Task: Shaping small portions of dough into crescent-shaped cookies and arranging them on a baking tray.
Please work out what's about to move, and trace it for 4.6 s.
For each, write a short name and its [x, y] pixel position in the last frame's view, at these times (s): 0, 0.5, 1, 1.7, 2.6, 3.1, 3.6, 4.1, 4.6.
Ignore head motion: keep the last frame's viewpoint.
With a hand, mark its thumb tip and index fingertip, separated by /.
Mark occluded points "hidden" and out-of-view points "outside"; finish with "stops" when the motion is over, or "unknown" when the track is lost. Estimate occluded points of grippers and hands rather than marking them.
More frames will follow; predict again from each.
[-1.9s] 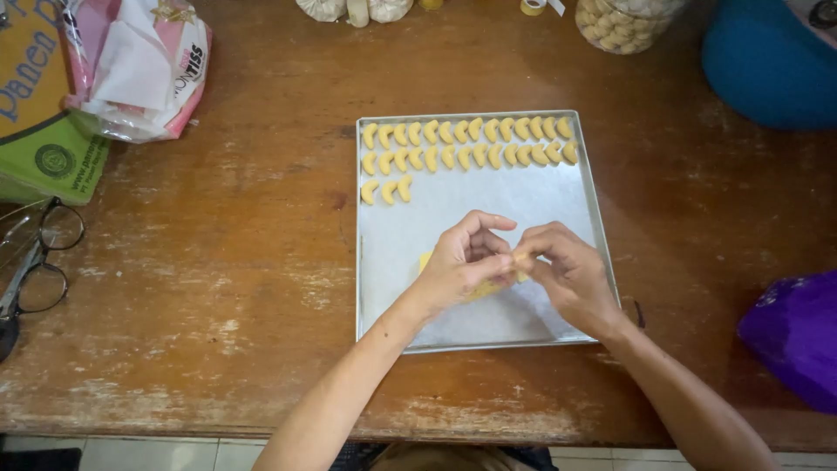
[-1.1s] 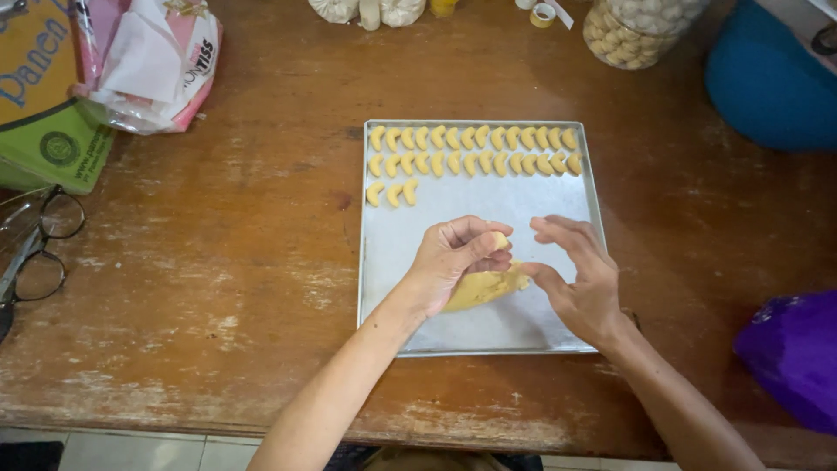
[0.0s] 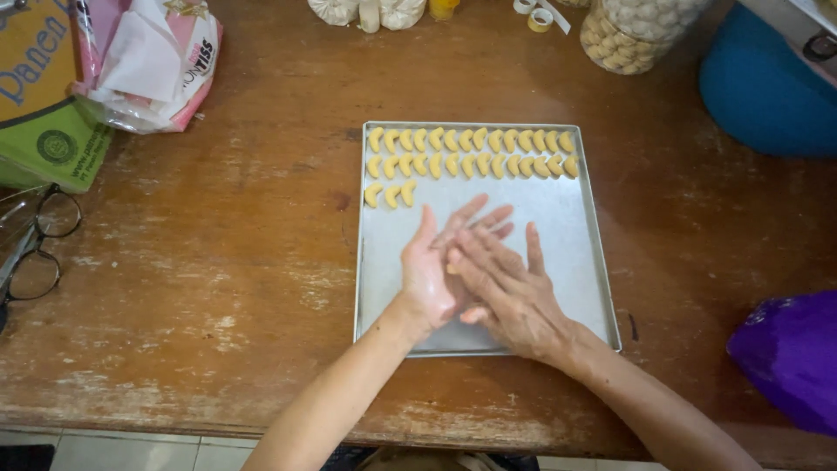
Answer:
small yellow dough piece: [452, 268] hidden hidden hidden [509, 239] [511, 238] [460, 194] [419, 193] [416, 192]
left hand: [425, 204]/[491, 196] [414, 205]/[485, 194] [411, 203]/[481, 191] [421, 206]/[487, 197] [487, 233]/[493, 248] [493, 240]/[503, 245] [508, 262]/[520, 264] stops
right hand: [456, 308]/[451, 252] [463, 331]/[444, 280] [463, 329]/[439, 268] [464, 331]/[443, 263] [522, 248]/[521, 234] [520, 249]/[519, 235] [475, 197]/[467, 180] [430, 190]/[422, 179] [432, 193]/[420, 179]

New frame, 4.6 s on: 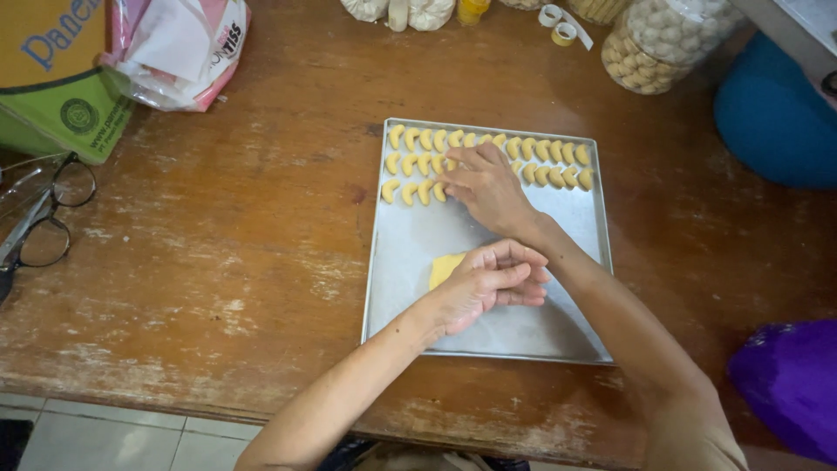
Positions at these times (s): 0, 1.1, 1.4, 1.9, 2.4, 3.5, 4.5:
small yellow dough piece: hidden hidden hidden hidden [556, 262] [529, 259] [510, 245]
left hand: [527, 267]/[538, 264] [510, 246]/[517, 238] [510, 247]/[519, 240] [510, 249]/[519, 242] [509, 249]/[518, 243] [519, 254]/[521, 255] [515, 246]/[513, 241]
right hand: [452, 193]/[441, 179] [533, 271]/[527, 257] [526, 277]/[529, 272] [531, 286]/[531, 276] [557, 269]/[555, 263] [540, 273]/[535, 257] [542, 268]/[540, 253]

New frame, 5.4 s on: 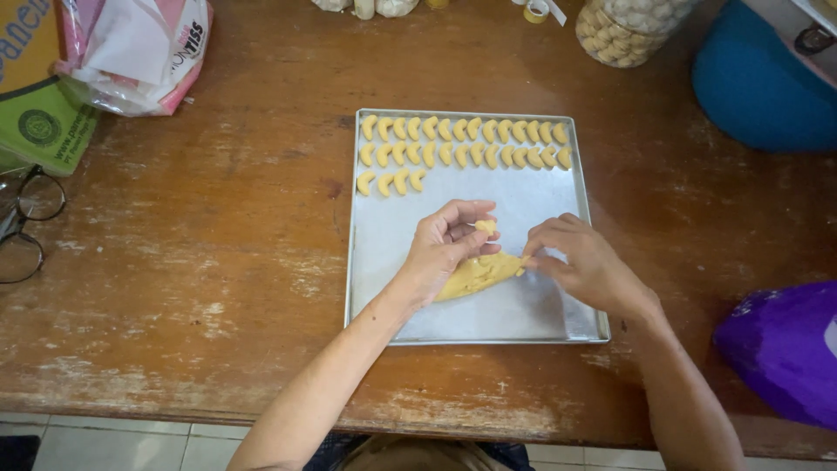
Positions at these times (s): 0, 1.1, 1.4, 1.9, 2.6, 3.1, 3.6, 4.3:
small yellow dough piece: [485, 228] [511, 248] [511, 250] hidden hidden hidden [453, 264] [460, 267]
left hand: [485, 232]/[492, 211] [500, 244]/[520, 243] [502, 243]/[518, 252] [418, 192]/[486, 185] [418, 195]/[495, 189] [409, 192]/[482, 182] [426, 198]/[502, 196] [430, 202]/[499, 199]
right hand: [530, 266]/[531, 261] [514, 254]/[515, 235] [506, 265]/[511, 233] [452, 340]/[445, 271] [455, 323]/[441, 270] [452, 322]/[439, 264] [460, 317]/[461, 244] [473, 311]/[464, 240]

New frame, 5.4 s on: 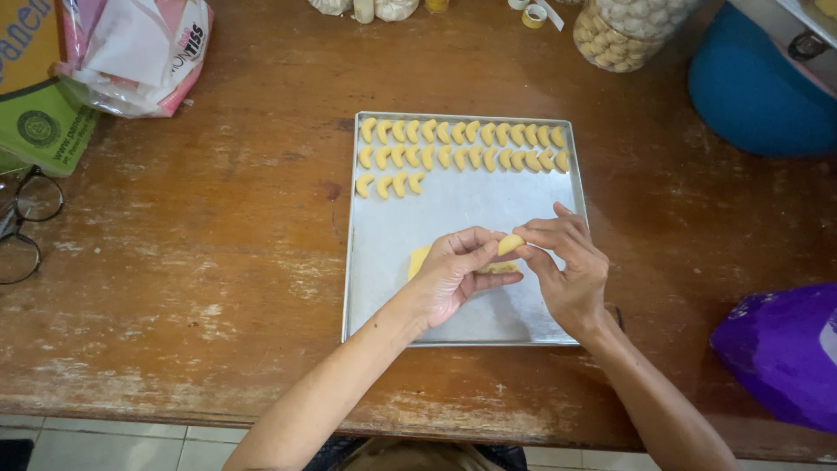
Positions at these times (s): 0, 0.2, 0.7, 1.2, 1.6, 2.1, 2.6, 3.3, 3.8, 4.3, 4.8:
small yellow dough piece: [510, 243] [515, 236] [446, 192] [427, 185] stops
left hand: [493, 241]/[506, 245] [493, 238]/[510, 240] [512, 274]/[529, 263] [510, 271]/[527, 261] [511, 274]/[528, 263] [485, 236]/[496, 228] [487, 246]/[496, 240] stops
right hand: [520, 245]/[519, 232] [530, 237]/[529, 222] [455, 190]/[449, 180] [435, 179]/[430, 174] [465, 181]/[458, 172] [514, 269]/[511, 254] [513, 272]/[511, 264] [512, 282]/[509, 263] [522, 259]/[511, 250] [525, 258]/[511, 236] [514, 275]/[512, 262]

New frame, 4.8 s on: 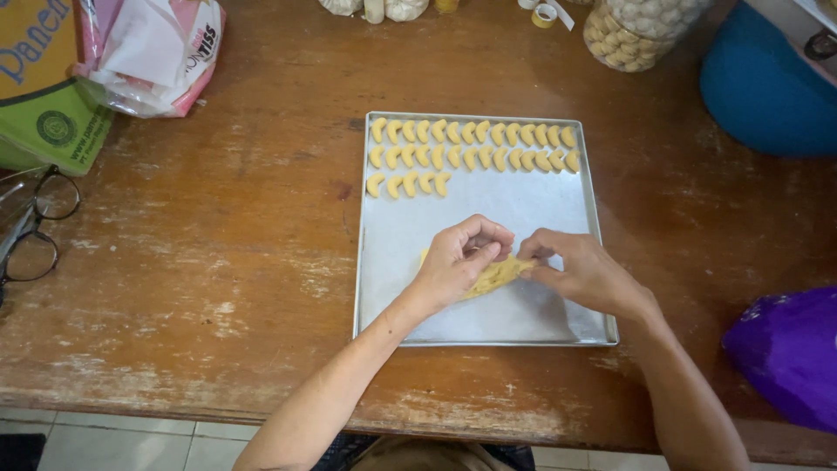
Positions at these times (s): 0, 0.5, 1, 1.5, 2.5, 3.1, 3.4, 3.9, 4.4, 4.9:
small yellow dough piece: [527, 266] [534, 248] [509, 246] [507, 241] [512, 250] [512, 247] [511, 248] [510, 250] [509, 252] [505, 243]
left hand: [498, 246]/[508, 241] [502, 243]/[513, 233] [499, 235]/[511, 239] [495, 240]/[516, 231] [491, 239]/[518, 237] [503, 248]/[518, 238] [505, 248]/[522, 246] [509, 250]/[520, 253] [506, 248]/[510, 251] [501, 243]/[513, 239]
right hand: [525, 275]/[524, 262] [534, 257]/[537, 242] [519, 252]/[520, 234] [516, 252]/[519, 229] [519, 260]/[518, 244] [518, 257]/[517, 247] [520, 259]/[514, 246] [517, 260]/[514, 245] [542, 238]/[536, 236] [512, 260]/[505, 243]

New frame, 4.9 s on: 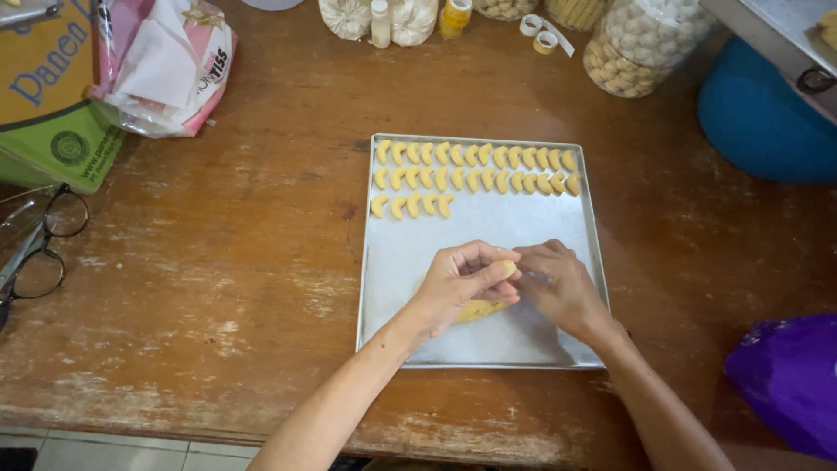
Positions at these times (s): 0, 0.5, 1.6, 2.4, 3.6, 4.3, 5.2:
small yellow dough piece: [507, 267] [506, 279] hidden [462, 288] [473, 298] [515, 267] [475, 209]
left hand: [504, 266]/[515, 262] [496, 257]/[513, 277] [416, 221]/[485, 211] [434, 226]/[502, 223] [442, 227]/[506, 222] [492, 253]/[501, 269] [520, 290]/[532, 281]
right hand: [514, 282]/[507, 265] [516, 285]/[515, 272] [461, 366]/[441, 308] [472, 333]/[462, 267] [475, 315]/[478, 291] [520, 283]/[520, 257] [481, 214]/[481, 200]

